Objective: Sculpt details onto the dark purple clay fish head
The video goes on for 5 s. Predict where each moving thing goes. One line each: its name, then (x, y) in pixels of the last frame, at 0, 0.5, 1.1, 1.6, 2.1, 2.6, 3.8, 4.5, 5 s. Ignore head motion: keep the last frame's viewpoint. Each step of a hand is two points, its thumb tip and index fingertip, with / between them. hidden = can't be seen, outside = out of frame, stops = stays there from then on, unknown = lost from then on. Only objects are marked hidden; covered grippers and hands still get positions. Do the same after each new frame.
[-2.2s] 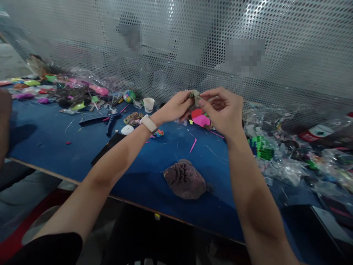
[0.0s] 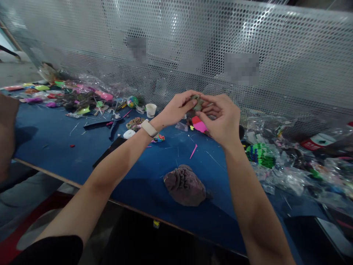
olive green clay lump: (197, 103) (202, 112) (202, 112) (217, 104) (202, 108) (206, 109) hidden hidden hidden
left hand: (203, 98)/(204, 101) (205, 116)/(207, 116) (196, 109)/(192, 116) (198, 111)/(190, 119) (201, 116)/(195, 119) (199, 113)/(199, 118) (163, 126)/(165, 129) (160, 137)/(158, 135) (164, 140)/(165, 135)
right hand: (195, 113)/(198, 97) (205, 108)/(201, 108) (195, 116)/(195, 108) (222, 103)/(221, 102) (201, 112)/(203, 104) (209, 106)/(208, 107) (179, 143)/(177, 135) (165, 144)/(161, 136) (167, 138)/(169, 140)

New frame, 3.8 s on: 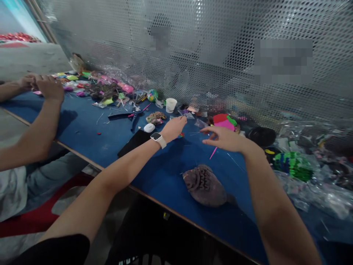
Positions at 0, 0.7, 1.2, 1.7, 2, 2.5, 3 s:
small multicolored clay lump: (180, 135) (179, 136) (187, 133) (192, 132) (193, 131) (182, 132) hidden
left hand: (184, 122)/(184, 125) (179, 133)/(177, 131) (184, 136)/(184, 131) (189, 133)/(192, 129) (189, 132)/(192, 128) (179, 136)/(183, 128) (183, 107)/(191, 126)
right hand: (201, 142)/(198, 133) (184, 141)/(180, 133) (187, 135)/(188, 137) (196, 133)/(197, 136) (199, 132)/(197, 134) (215, 115)/(212, 113) (194, 128)/(191, 123)

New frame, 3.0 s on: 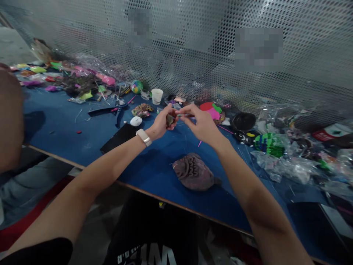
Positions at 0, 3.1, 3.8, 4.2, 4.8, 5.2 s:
olive green clay lump: (170, 119) (205, 143) (203, 151) (198, 147) (199, 146) (202, 142)
left hand: (168, 97)/(178, 116) (192, 140)/(195, 137) (199, 159)/(202, 145) (198, 152)/(197, 143) (199, 149)/(191, 150) (196, 144)/(193, 148)
right hand: (180, 117)/(177, 113) (201, 143)/(200, 138) (200, 150)/(201, 150) (193, 154)/(196, 141) (200, 147)/(198, 147) (210, 139)/(211, 141)

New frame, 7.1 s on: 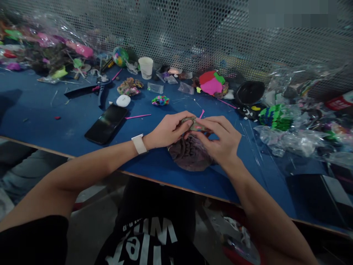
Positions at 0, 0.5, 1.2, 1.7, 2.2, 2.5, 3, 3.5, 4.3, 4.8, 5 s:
olive green clay lump: (191, 124) (195, 121) (191, 124) (193, 125) (195, 123) (189, 121) (200, 123) (203, 120) (199, 124) (193, 123) (191, 125)
left hand: (196, 121)/(197, 125) (196, 122)/(201, 120) (200, 131)/(199, 122) (192, 128)/(196, 126) (188, 125)/(196, 121) (188, 120)/(190, 122) (192, 129)/(202, 122) (190, 124)/(202, 119) (194, 134)/(201, 122) (192, 125)/(195, 123) (189, 123)/(189, 125)
right hand: (191, 130)/(193, 121) (208, 119)/(207, 117) (199, 126)/(197, 125) (200, 125)/(199, 125) (210, 121)/(208, 122) (194, 133)/(194, 131) (202, 123)/(202, 121) (213, 117)/(213, 115) (198, 127)/(204, 112) (198, 126)/(196, 127) (195, 130)/(192, 131)

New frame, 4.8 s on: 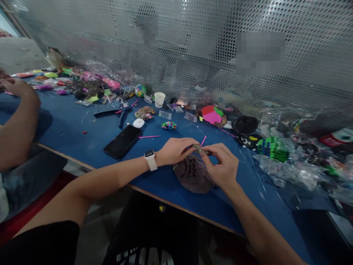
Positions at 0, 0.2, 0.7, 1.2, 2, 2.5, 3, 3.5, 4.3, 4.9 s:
left hand: (196, 149)/(199, 147) (193, 147)/(193, 149) (199, 155)/(199, 149) (195, 146)/(201, 145) (194, 140)/(189, 138) (195, 143)/(198, 144) (201, 161)/(204, 146) (200, 154)/(202, 146) (199, 149)/(197, 150) (201, 151)/(195, 150)
right hand: (201, 150)/(200, 150) (198, 154)/(196, 154) (199, 152)/(200, 154) (206, 146)/(210, 146) (198, 155)/(204, 142) (195, 154)/(197, 152) (204, 147)/(206, 149) (201, 149)/(199, 146) (200, 151)/(199, 149) (198, 152)/(197, 148)

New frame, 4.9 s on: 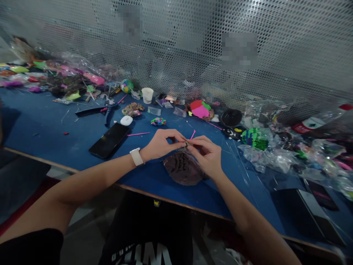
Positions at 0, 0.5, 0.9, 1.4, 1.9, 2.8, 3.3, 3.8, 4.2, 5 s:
olive green clay lump: (186, 146) (186, 147) (186, 146) (187, 143) (187, 142) (191, 139) (190, 141) (186, 143) stops
left hand: (189, 144)/(184, 144) (189, 145)/(188, 143) (189, 141)/(187, 143) (189, 139)/(186, 141) (189, 147)/(191, 139) (185, 139)/(189, 139) (188, 146)/(191, 139) (189, 145)/(187, 141) (189, 142)/(179, 149) (183, 134)/(179, 152)
right hand: (187, 146)/(186, 142) (187, 145)/(187, 146) (188, 146)/(187, 146) (185, 147)/(187, 139) (192, 141)/(191, 142) (194, 140)/(191, 138) (197, 139)/(193, 138) (187, 150)/(184, 141) (183, 151)/(183, 140) (193, 141)/(190, 142)

